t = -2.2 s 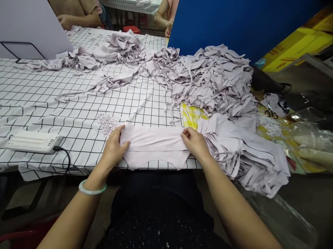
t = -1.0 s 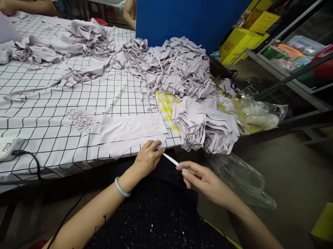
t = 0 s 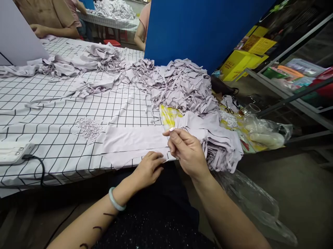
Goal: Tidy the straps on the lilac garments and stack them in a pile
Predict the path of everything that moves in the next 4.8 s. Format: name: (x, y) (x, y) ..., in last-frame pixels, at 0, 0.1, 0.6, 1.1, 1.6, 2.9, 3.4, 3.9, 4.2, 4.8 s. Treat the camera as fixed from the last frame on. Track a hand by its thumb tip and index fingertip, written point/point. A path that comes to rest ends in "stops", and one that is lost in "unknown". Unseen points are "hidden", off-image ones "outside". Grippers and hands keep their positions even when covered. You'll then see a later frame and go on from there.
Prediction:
lilac strapped garment: (135, 145) (135, 145) (135, 144) (135, 141) (136, 141) (135, 140) (135, 139) (135, 138) (136, 140) (138, 146)
left hand: (161, 165)/(166, 160) (157, 157)/(160, 150) (152, 157)/(152, 159) (145, 145)/(148, 146) (145, 146)/(149, 147) (144, 141)/(150, 144) (147, 142)/(150, 144) (147, 142)/(150, 144) (151, 141)/(155, 135) (129, 134)/(135, 132)
right hand: (170, 135)/(163, 137) (162, 142)/(157, 146) (155, 161)/(155, 166) (150, 146)/(150, 152) (151, 151)/(148, 153) (150, 140)/(150, 143) (149, 142)/(149, 145) (152, 140)/(152, 144) (160, 162)/(160, 163) (152, 179)/(150, 175)

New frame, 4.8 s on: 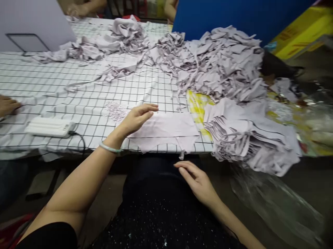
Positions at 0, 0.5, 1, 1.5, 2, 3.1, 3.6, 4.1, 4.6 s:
lilac strapped garment: (164, 131) (159, 133) (154, 132) (153, 130) (154, 130) (159, 127) (158, 125) (159, 128) (160, 129)
left hand: (155, 117)/(160, 116) (137, 157)/(147, 152) (144, 156)/(147, 156) (142, 155)/(145, 156) (139, 142)/(140, 144) (143, 130)/(146, 134) (142, 129)/(146, 132) (148, 134)/(153, 123) (140, 116)/(151, 107)
right hand: (177, 165)/(174, 160) (144, 175)/(144, 180) (165, 134)/(161, 131) (157, 111)/(157, 115) (140, 143)/(140, 152) (145, 136)/(144, 139) (147, 131)/(145, 135) (163, 161)/(157, 160) (181, 116)/(187, 118)

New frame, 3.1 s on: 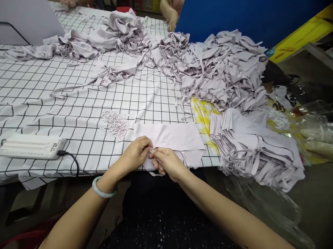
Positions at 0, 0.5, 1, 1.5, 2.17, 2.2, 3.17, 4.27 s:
lilac strapped garment: (168, 143) (167, 143) (166, 142) (163, 142) (269, 177) (272, 173) (237, 135) (236, 141)
left hand: (149, 147)/(153, 150) (149, 146)/(153, 149) (154, 149)/(159, 135) (144, 128)/(156, 118) (275, 152)/(255, 141) (287, 146)/(265, 135) (240, 109)/(217, 109) (162, 76)/(156, 71)
right hand: (152, 153)/(151, 157) (155, 148)/(153, 153) (178, 191)/(168, 185) (190, 129)/(195, 132) outside outside unknown

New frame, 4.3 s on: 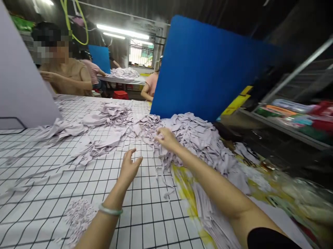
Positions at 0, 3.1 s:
heap of loose lilac garments: (193, 138) (150, 137)
left hand: (142, 156)/(138, 149) (164, 150)/(162, 141)

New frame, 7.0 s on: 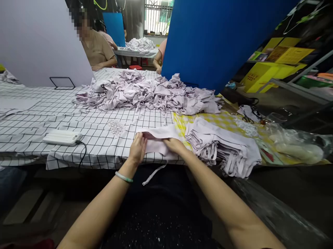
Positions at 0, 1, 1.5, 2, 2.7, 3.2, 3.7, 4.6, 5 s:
lilac strapped garment: (159, 140) (154, 141) (154, 141) (153, 141) (155, 138) (152, 135) (152, 138) stops
left hand: (142, 131)/(144, 126) (134, 132)/(131, 134) (132, 130)/(133, 129) (164, 152)/(172, 152) (175, 161)/(178, 162) (173, 156)/(177, 154) (169, 155)/(167, 159) (164, 143)/(167, 144) (165, 141)/(165, 143)

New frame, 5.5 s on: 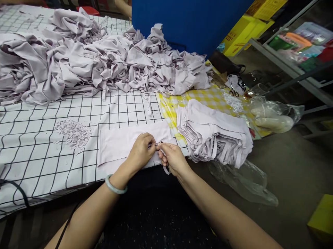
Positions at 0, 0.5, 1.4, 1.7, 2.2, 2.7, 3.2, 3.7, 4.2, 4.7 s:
lilac strapped garment: (134, 145) (135, 146) (136, 157) (136, 159) (128, 162) (121, 160) (129, 163) (136, 150) (135, 148) (134, 148)
left hand: (154, 143)/(155, 147) (156, 143)/(162, 138) (106, 153)/(115, 150) (103, 189)/(119, 182) (120, 187)/(125, 185) (111, 186)/(116, 181) (111, 189)/(112, 194) (123, 159)/(130, 158) (123, 153)/(125, 157) (124, 152)/(125, 157)
right hand: (159, 145)/(157, 148) (164, 155)/(162, 161) (126, 198)/(121, 188) (112, 206)/(115, 208) (129, 211)/(120, 203) (104, 156)/(106, 158) (112, 196)/(123, 206) (129, 165)/(130, 172) (129, 156)/(126, 160) (130, 155)/(128, 159)

